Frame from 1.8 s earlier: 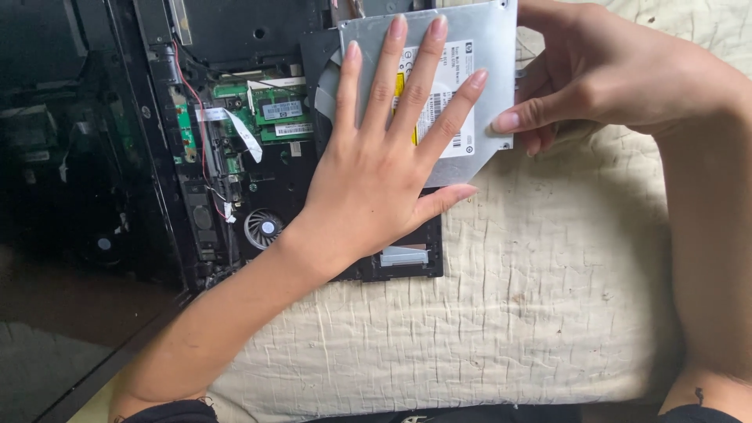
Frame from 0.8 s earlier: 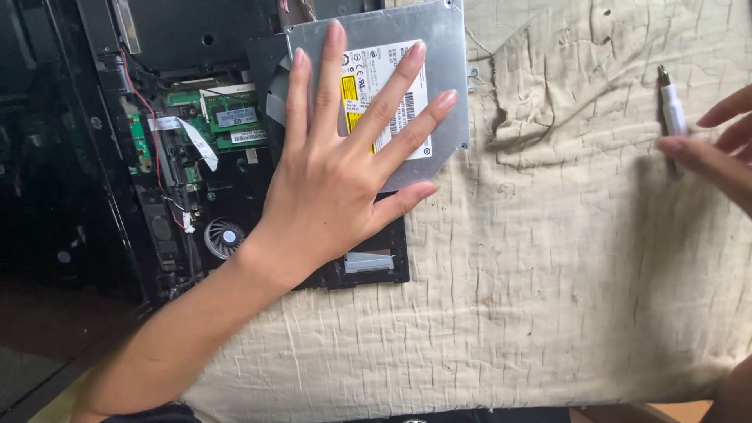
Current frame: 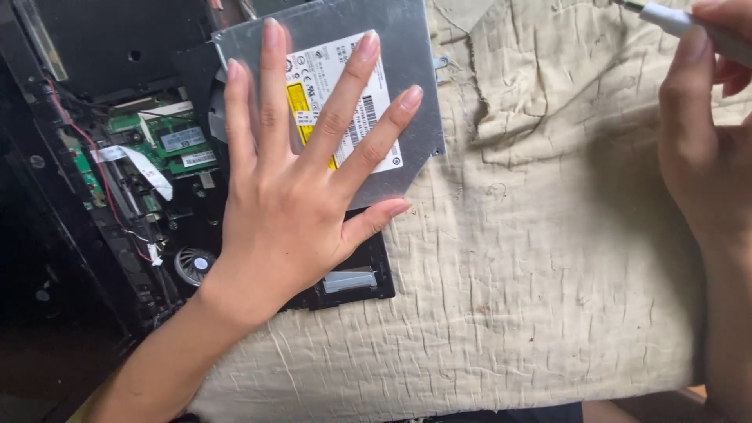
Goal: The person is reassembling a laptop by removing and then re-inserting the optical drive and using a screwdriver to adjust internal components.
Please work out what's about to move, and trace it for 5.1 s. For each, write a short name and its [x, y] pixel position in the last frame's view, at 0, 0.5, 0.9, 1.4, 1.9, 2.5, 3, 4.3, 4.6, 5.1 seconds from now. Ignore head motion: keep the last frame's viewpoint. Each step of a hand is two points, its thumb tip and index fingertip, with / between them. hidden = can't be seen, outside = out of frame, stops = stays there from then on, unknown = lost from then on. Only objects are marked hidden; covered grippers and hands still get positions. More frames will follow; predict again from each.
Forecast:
small white screwdriver: [693, 27] [698, 34] [637, 87] [531, 156] [524, 157] [527, 157] [511, 164] [496, 171] [496, 176] [494, 181]
left hand: [424, 197]/[419, 94] [427, 191]/[420, 94] [431, 194]/[424, 93] [434, 193]/[432, 96] [433, 194]/[431, 95] [424, 206]/[432, 87] [422, 172]/[415, 159] [415, 183]/[409, 184] [408, 190]/[416, 191] [410, 189]/[414, 191]
right hand: [695, 37]/[698, 11] [689, 32]/[689, 13] [644, 90]/[637, 72] [537, 153]/[540, 145] [526, 155]/[527, 145] [527, 154]/[525, 147] [517, 161]/[517, 149] [514, 169]/[499, 162] [514, 171]/[495, 166] [511, 179]/[491, 170]

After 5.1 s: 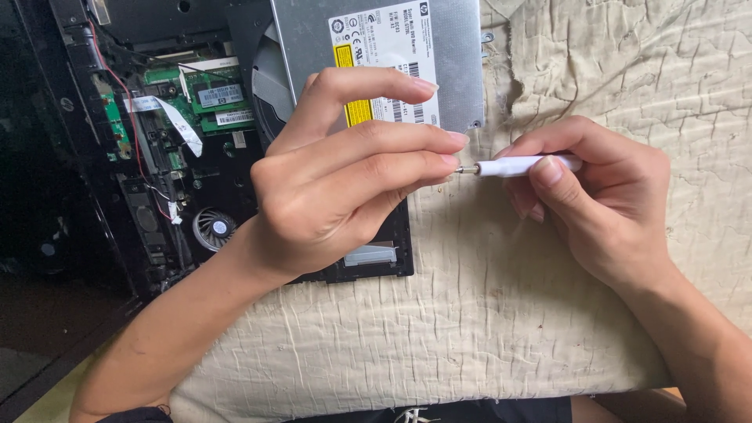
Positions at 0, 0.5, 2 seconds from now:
right hand: [535, 168]/[514, 160] [520, 189]/[524, 158] [528, 183]/[528, 155]

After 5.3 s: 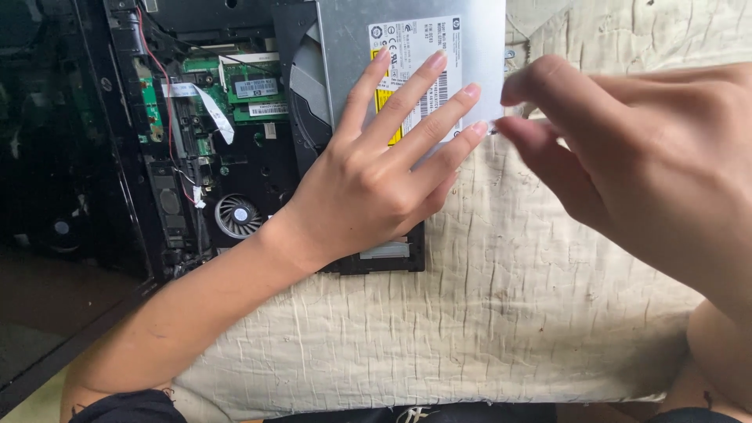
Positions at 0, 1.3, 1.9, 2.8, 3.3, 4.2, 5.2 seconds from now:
small white screwdriver: hidden [543, 130] [540, 127] [521, 127] [536, 125] [541, 124] [543, 117]
right hand: [507, 99]/[539, 115] [527, 144]/[536, 90] [553, 132]/[536, 106] [536, 98]/[537, 87] [551, 122]/[533, 100] [537, 119]/[528, 101] [541, 127]/[524, 89]

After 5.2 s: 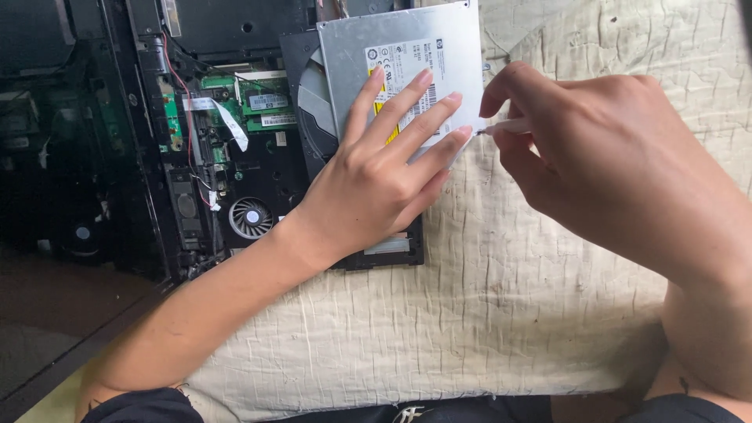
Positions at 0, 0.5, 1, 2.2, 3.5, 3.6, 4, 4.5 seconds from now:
right hand: [518, 135]/[502, 102] [508, 119]/[502, 97] [505, 110]/[504, 93] [526, 133]/[507, 90] [509, 131]/[492, 84] [506, 131]/[489, 84] [503, 114]/[498, 80] [513, 134]/[496, 83]

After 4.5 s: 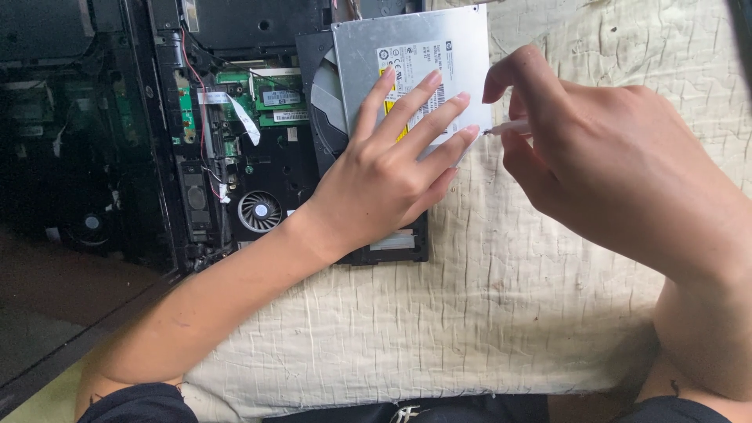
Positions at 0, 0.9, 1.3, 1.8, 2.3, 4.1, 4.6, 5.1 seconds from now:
small white screwdriver: [523, 127] [516, 124] [519, 126] [524, 124] [499, 130] hidden [538, 111] [502, 132]
left hand: [451, 166]/[468, 131] [452, 165]/[467, 132] [451, 165]/[468, 132] [450, 166]/[468, 132] [449, 165]/[467, 130] [453, 172]/[481, 135] [450, 137]/[439, 79] [435, 133]/[438, 120]
right hand: [521, 133]/[506, 84] [518, 136]/[499, 79] [519, 133]/[505, 84] [510, 123]/[507, 82] [504, 89]/[513, 84] unknown

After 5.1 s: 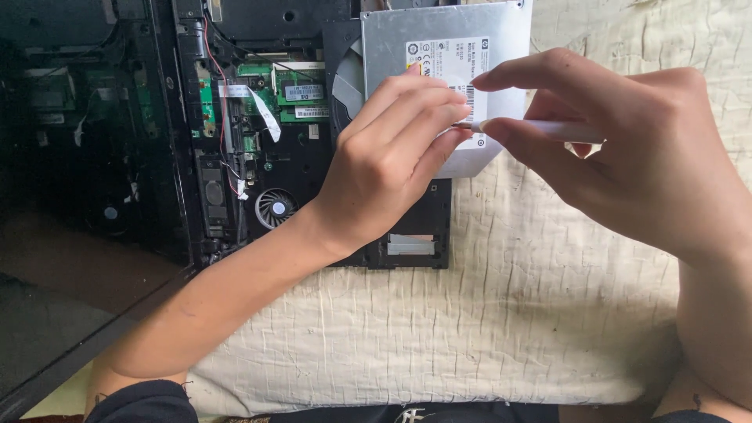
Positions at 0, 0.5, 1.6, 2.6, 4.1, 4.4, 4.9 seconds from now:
small white screwdriver: [535, 129] [554, 120] [580, 85] [570, 97] [559, 107] [557, 101] [551, 96]
left hand: [463, 128]/[467, 114] [466, 131]/[464, 99] [431, 129]/[427, 123] [448, 126]/[443, 106] [466, 130]/[461, 106] [464, 128]/[424, 96] [454, 134]/[399, 108]
right hand: [495, 133]/[489, 87] [514, 118]/[509, 66] [533, 88]/[557, 71] [534, 102]/[542, 89] [519, 120]/[533, 107] [524, 113]/[539, 93] [517, 113]/[535, 93]

